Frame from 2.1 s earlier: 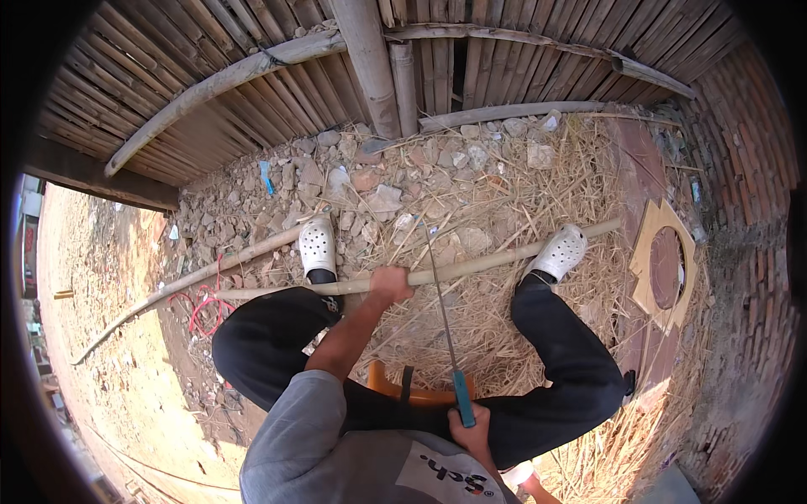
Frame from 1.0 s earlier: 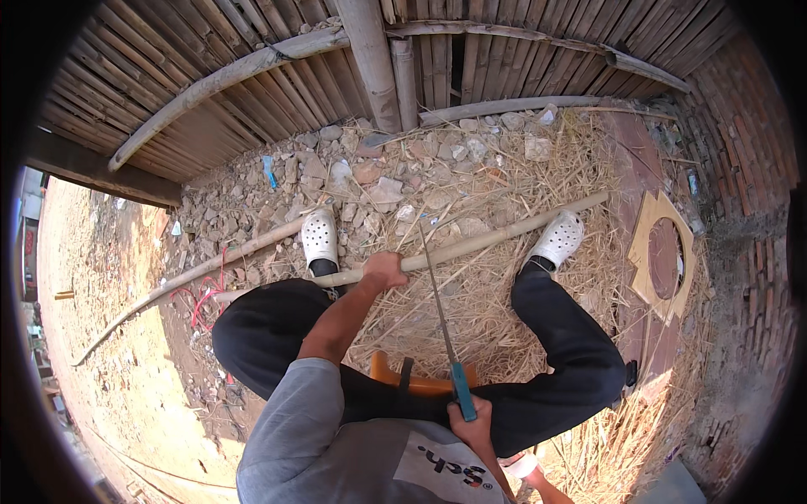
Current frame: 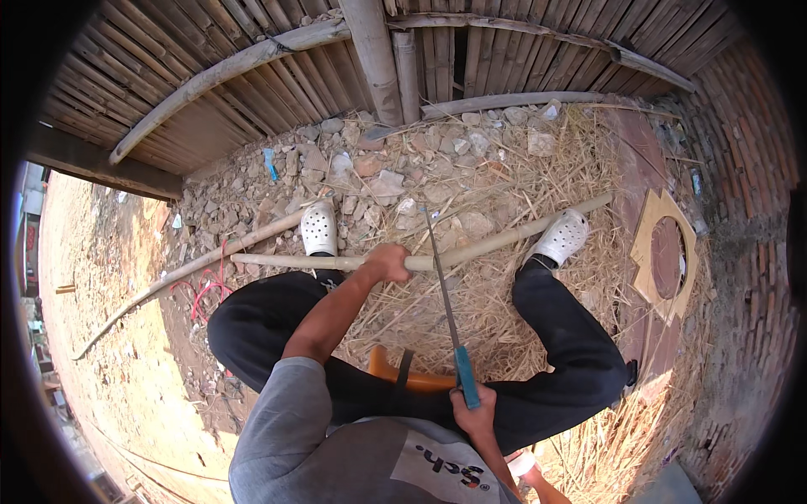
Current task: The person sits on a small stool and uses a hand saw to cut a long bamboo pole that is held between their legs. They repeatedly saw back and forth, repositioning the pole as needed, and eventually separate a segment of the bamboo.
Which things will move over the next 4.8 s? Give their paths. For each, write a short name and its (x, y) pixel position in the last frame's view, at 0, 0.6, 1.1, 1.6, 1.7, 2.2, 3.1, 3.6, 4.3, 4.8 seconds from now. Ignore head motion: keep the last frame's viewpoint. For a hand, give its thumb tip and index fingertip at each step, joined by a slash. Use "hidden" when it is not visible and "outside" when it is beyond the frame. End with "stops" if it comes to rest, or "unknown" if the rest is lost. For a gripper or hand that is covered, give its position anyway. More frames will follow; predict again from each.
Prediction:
hand saw with teal handle: (450, 315) (413, 332) (486, 365) (466, 384) (482, 391) (481, 405) (475, 407) (463, 363) (502, 370) (458, 337)
pale bamboo pole: (378, 263) (345, 267) (361, 308) (367, 329) (376, 330) (402, 272) (379, 261) (375, 307) (379, 270) (373, 288)
left hand: (407, 275)/(405, 266) (376, 283)/(374, 274) (397, 330)/(397, 314) (413, 353)/(415, 337) (422, 354)/(425, 336) (426, 293)/(424, 275) (413, 283)/(411, 263) (409, 328)/(408, 306) (410, 292)/(407, 272) (402, 308)/(402, 286)
right hand: (455, 391)/(457, 397) (418, 404)/(424, 406) (478, 464)/(482, 470) (463, 466)/(465, 470) (474, 476)/(477, 477) (468, 502)/outside outside (464, 453)/(465, 454) (484, 484)/(488, 483) (454, 435)/(455, 440)

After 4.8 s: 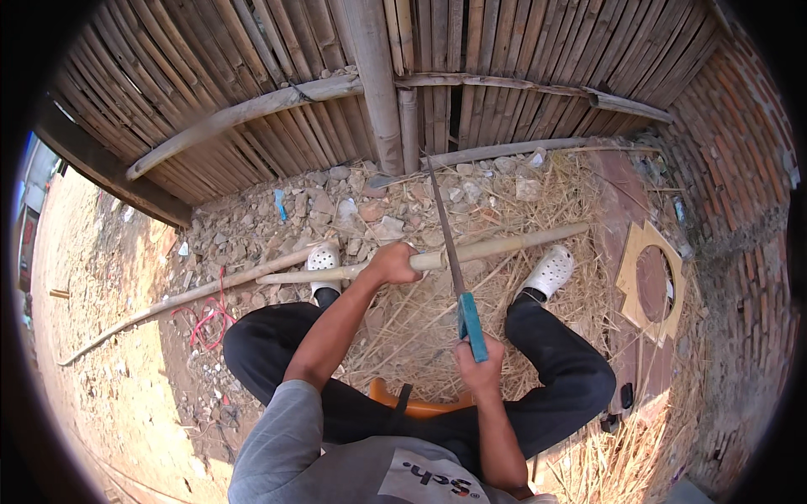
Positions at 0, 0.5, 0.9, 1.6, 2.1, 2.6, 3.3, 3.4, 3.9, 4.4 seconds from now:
hand saw with teal handle: (455, 267) (450, 283) (443, 294) (433, 300) (472, 283) (457, 292) (454, 292) (459, 284) (447, 309) (552, 288)
pale bamboo pole: (396, 265) (391, 269) (391, 288) (380, 286) (390, 286) (399, 290) (376, 260) (384, 262) (372, 177) (521, 194)
greenish bamboo segment: hidden hidden hidden hidden hidden hidden (528, 224) (535, 226) (505, 264) (505, 264)
left hand: (416, 276)/(414, 265) (416, 281)/(415, 271) (410, 300)/(411, 293) (398, 292)/(397, 293) (406, 300)/(406, 293) (423, 295)/(417, 282) (409, 262)/(409, 251) (412, 264)/(413, 252) (384, 178)/(380, 169) (535, 205)/(514, 178)
right hand: (459, 341)/(460, 346) (449, 352)/(451, 358) (448, 356)/(448, 362) (438, 348)/(443, 354) (473, 348)/(472, 352) (455, 343)/(457, 347) (465, 356)/(469, 360) (468, 337)/(472, 343) (456, 366)/(460, 367) (540, 340)/(543, 343)

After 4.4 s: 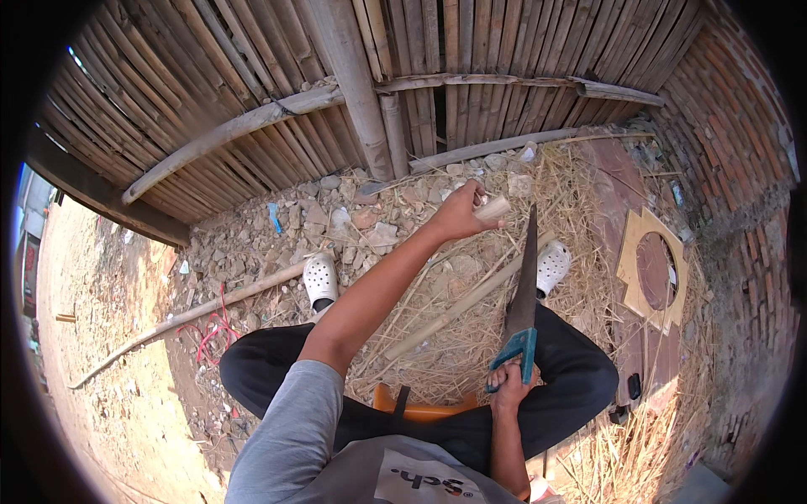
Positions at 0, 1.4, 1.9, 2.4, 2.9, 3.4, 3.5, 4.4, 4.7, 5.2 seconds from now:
hand saw with teal handle: (522, 309) (572, 292) (604, 334) (594, 322) (531, 305) (436, 273) (407, 252) (486, 229) (520, 260) (590, 267)
pale bamboo pole: (484, 212) (521, 241) (707, 237) (665, 317) (605, 336) stops
greenish bamboo segment: (460, 306) (529, 253) (717, 261) (660, 310) (592, 337) stops
long tapered bamboo pole: (189, 315) (189, 315) (189, 315) (189, 315) (189, 315) (189, 315) (189, 315) (271, 238) (290, 251) (396, 225)
left hand: (498, 223)/(477, 195) (501, 279)/(499, 259) (675, 263)/(685, 235) (670, 330)/(671, 329) (685, 342)/(698, 323) (261, 235)/(260, 227) (247, 233)/(248, 225) (324, 231)/(321, 215) (395, 222)/(386, 205) (561, 174)/(558, 162)
right hand: (510, 363)/(513, 366) (559, 336)/(563, 336) (584, 389)/(584, 391) (600, 391)/(601, 387) (526, 391)/(530, 392) (408, 328)/(412, 328) (378, 301)/(381, 302) (479, 272)/(483, 274) (514, 331)/(518, 332) (568, 331)/(567, 338)

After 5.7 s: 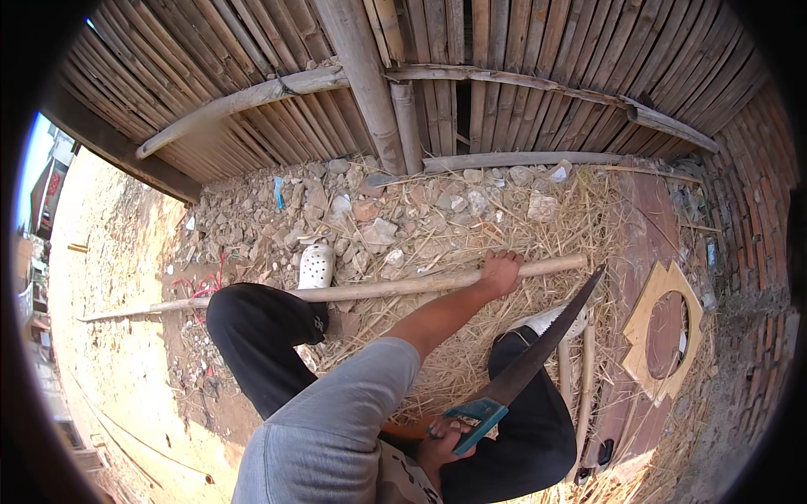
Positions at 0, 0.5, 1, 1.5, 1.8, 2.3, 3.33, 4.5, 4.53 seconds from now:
hand saw with teal handle: (523, 368) (424, 414) (519, 479) (615, 465) outside outside (475, 402) stops
long tapered bamboo pole: (340, 292) (309, 301) (357, 302) (421, 311) (398, 315) (297, 321) stops
small black device: hidden hidden hidden hidden hidden (432, 498) (432, 498) outside outside
left hand: (520, 284)/(518, 261) (286, 333)/(284, 308) (399, 357)/(399, 342) (524, 361)/(524, 345) (489, 397)/(492, 362) (308, 493)/(298, 459) (395, 422)/(386, 392) outside/(440, 488) outside/(437, 490)
right hand: (458, 422)/(453, 427) (362, 459)/(366, 460) outside outside outside outside (593, 466)/(582, 461) outside outside

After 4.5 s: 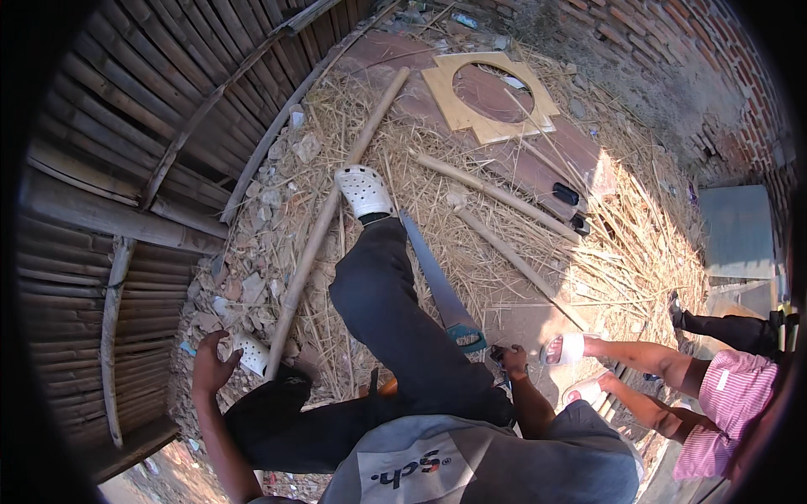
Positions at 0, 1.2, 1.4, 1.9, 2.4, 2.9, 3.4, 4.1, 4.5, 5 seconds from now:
hand saw with teal handle: (441, 290) (441, 290) (441, 290) hidden hidden hidden hidden (270, 397) (170, 416) (176, 446)
right hand: (503, 346)/(509, 342) (316, 374)/(325, 370) (313, 387)/(320, 381) (340, 414)/(343, 406) (353, 442)/(353, 432) (328, 437)/(330, 425) (344, 424)/(342, 413) (301, 441)/(290, 421) (190, 456)/(177, 448) (195, 475)/(189, 471)

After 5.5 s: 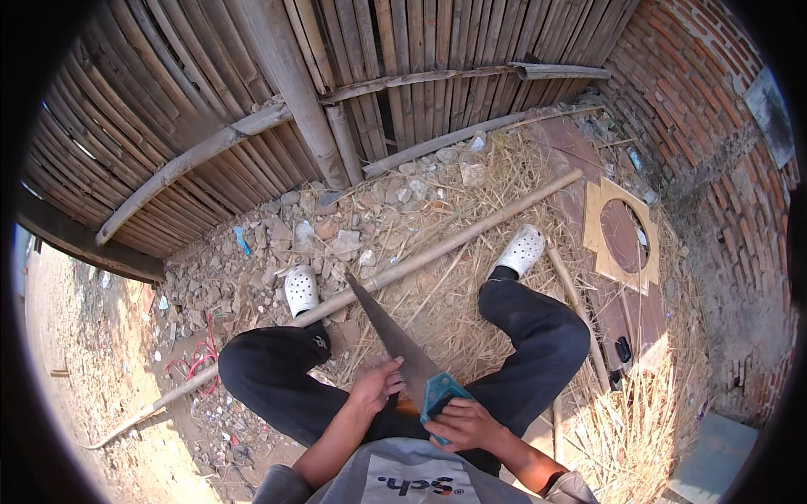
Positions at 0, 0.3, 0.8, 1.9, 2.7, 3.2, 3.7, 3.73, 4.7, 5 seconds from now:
hand saw with teal handle: (407, 357) (403, 335) (380, 312) (417, 340) (373, 317) (398, 309) (416, 311) (418, 311) (408, 316) (403, 320)
long tapered bamboo pole: (343, 300) (343, 300) (343, 300) (347, 304) (323, 290) (338, 282) (352, 279) (353, 279) (343, 284) (340, 291)
left hand: (401, 358)/(393, 361) (387, 340)/(381, 337) (378, 333)/(379, 325) (371, 312)/(356, 291) (342, 266)/(339, 270) (364, 253)/(355, 262) (380, 251)/(367, 260) (381, 251)/(368, 259) (373, 258)/(359, 266) (371, 264)/(357, 271)
right hand: (434, 435)/(427, 425) (449, 413)/(459, 391) (439, 389)/(439, 381) (433, 390)/(438, 392) (386, 362)/(388, 362) (407, 350)/(410, 350) (426, 351)/(428, 350) (427, 351)/(430, 350) (419, 362)/(423, 363) (416, 365)/(422, 368)

